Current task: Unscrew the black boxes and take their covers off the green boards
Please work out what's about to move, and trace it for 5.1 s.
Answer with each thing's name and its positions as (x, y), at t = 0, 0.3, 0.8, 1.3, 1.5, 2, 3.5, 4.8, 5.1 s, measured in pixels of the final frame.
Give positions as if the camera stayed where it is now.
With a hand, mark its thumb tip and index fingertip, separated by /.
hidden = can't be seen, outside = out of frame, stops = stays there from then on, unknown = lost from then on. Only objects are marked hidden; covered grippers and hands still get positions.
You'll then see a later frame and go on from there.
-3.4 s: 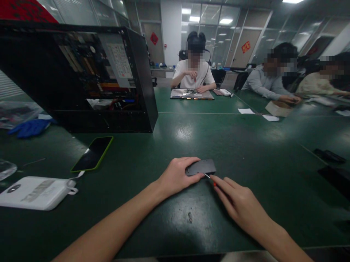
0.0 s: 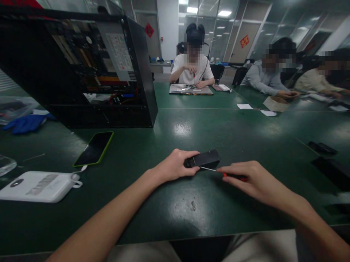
orange and black screwdriver: (225, 174) (216, 170) (212, 175) (210, 173) (222, 166) (224, 154) (228, 156) stops
black box with green board: (204, 163) (203, 162) (203, 163) (203, 160) (203, 160) (203, 160) (300, 141) (302, 143) (302, 143)
flat black box cover: (202, 158) (201, 157) (201, 157) (201, 149) (191, 143) (188, 149) (191, 148) (206, 150) (209, 154)
left hand: (199, 169)/(203, 156) (198, 168)/(202, 155) (198, 166)/(201, 153) (196, 152)/(199, 149) (186, 141)/(188, 149) (180, 145)/(183, 145) (187, 146)/(187, 145) (199, 154)/(200, 150) (200, 154)/(201, 158)
right hand: (225, 178)/(215, 172) (215, 177)/(206, 170) (218, 184)/(206, 171) (218, 183)/(205, 172) (224, 176)/(214, 164) (225, 160)/(219, 154) (291, 137)/(305, 143) (206, 150)/(204, 151) (208, 152)/(205, 156)

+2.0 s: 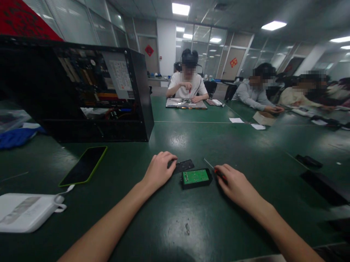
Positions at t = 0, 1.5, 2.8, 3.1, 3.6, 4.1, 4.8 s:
black box with green board: (196, 178) (288, 155) stops
flat black box cover: (183, 166) (185, 164) (197, 168) (200, 172) (294, 139) (290, 151) (290, 155)
left hand: (175, 161)/(178, 161) (182, 161)/(182, 160) (194, 170)/(194, 166) (194, 171)/(196, 175) (194, 172)/(198, 171) (194, 175)/(201, 176) (195, 177)/(201, 178)
right hand: (219, 175)/(214, 169) (279, 151)/(292, 157) (200, 167)/(198, 168) (201, 169)/(199, 173) (285, 144)/(286, 140) (289, 152)/(290, 151) (281, 158)/(285, 154)

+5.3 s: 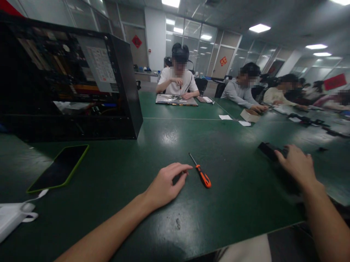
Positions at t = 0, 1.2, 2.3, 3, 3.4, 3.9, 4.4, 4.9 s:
orange and black screwdriver: (201, 171) (201, 171) (215, 155) (205, 151) (203, 147) (199, 149) (191, 157) (192, 159)
black box with green board: (289, 169) (188, 176) stops
flat black box cover: (290, 164) (186, 172) stops
left hand: (186, 175)/(195, 170) (189, 182)/(188, 164) (190, 179)/(192, 165) (190, 180)/(194, 168) (190, 180)/(191, 168) (185, 181)/(187, 168) stops
right hand: (276, 150)/(284, 148) (196, 183)/(196, 166) (217, 153)/(218, 152) (205, 148)/(205, 148) (201, 151)/(196, 148) (199, 150)/(197, 150) (191, 158)/(191, 157) (189, 161)/(188, 161)

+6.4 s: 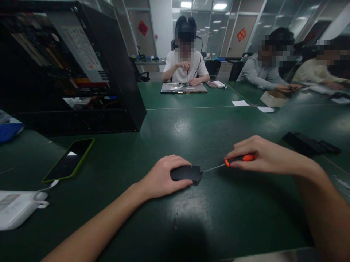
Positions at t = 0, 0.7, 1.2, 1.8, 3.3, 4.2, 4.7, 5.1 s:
orange and black screwdriver: (230, 162) (231, 163) (225, 163) (226, 171) (227, 172) (219, 175) (209, 187) (200, 184)
left hand: (192, 184)/(193, 169) (192, 184)/(195, 168) (195, 186)/(196, 169) (193, 183)/(192, 167) (193, 181)/(191, 166) (193, 180)/(191, 165) (188, 179)/(187, 164) (185, 181)/(187, 161)
right hand: (232, 169)/(225, 166) (232, 168)/(224, 165) (222, 171)/(224, 172) (217, 173)/(228, 176) (218, 175)/(230, 178) (208, 180)/(215, 179) (212, 196)/(198, 178) (203, 190)/(194, 181)

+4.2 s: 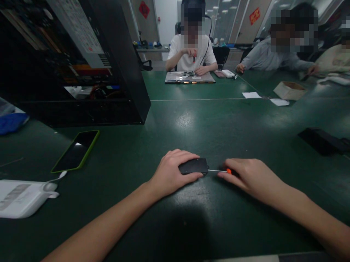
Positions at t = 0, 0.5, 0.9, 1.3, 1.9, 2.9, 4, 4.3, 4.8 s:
orange and black screwdriver: (229, 172) (218, 187) (206, 188) (207, 180) (216, 178) (205, 182) (207, 179) (203, 180) (203, 180)
left hand: (202, 176)/(200, 160) (198, 175)/(197, 159) (194, 177)/(196, 156) (193, 175)/(193, 158) (192, 176)/(192, 158) (195, 176)/(193, 158) (189, 175)/(192, 160) stops
right hand: (219, 176)/(225, 175) (223, 193)/(209, 174) (214, 187)/(203, 177) (214, 181)/(205, 175) (228, 180)/(217, 177) (214, 182)/(203, 175) (216, 181)/(203, 174) (212, 181)/(201, 174) (211, 181)/(198, 173)

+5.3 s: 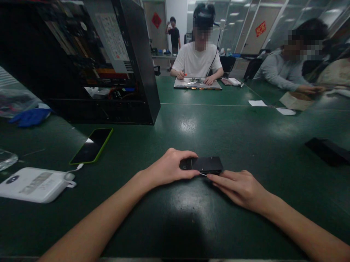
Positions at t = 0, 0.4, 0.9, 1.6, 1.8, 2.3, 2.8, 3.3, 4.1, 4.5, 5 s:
orange and black screwdriver: (214, 179) (208, 196) (190, 200) (229, 190) (225, 151) (211, 166) stops
black box with green board: (203, 169) (203, 170) (204, 170) (202, 168) (202, 168) (201, 167) (236, 168) outside outside stops
flat black box cover: (202, 163) (201, 164) (202, 165) (190, 154) (189, 156) (191, 155) (192, 157) (192, 158) (190, 154) (205, 170) outside
left hand: (199, 174)/(199, 160) (198, 182)/(198, 158) (200, 179)/(197, 160) (187, 146)/(184, 157) (185, 148)/(182, 155) (185, 150)/(187, 151) (187, 154)/(190, 151) (187, 154)/(188, 153) (187, 147)/(188, 149) (198, 163)/(203, 157) (210, 183)/(217, 176)
right hand: (220, 186)/(208, 176) (212, 205)/(198, 184) (195, 205)/(190, 181) (229, 195)/(221, 174) (227, 157)/(220, 149) (208, 180)/(203, 156) (238, 177)/(239, 159) outside (234, 156)/(228, 149) (204, 161)/(193, 171) outside

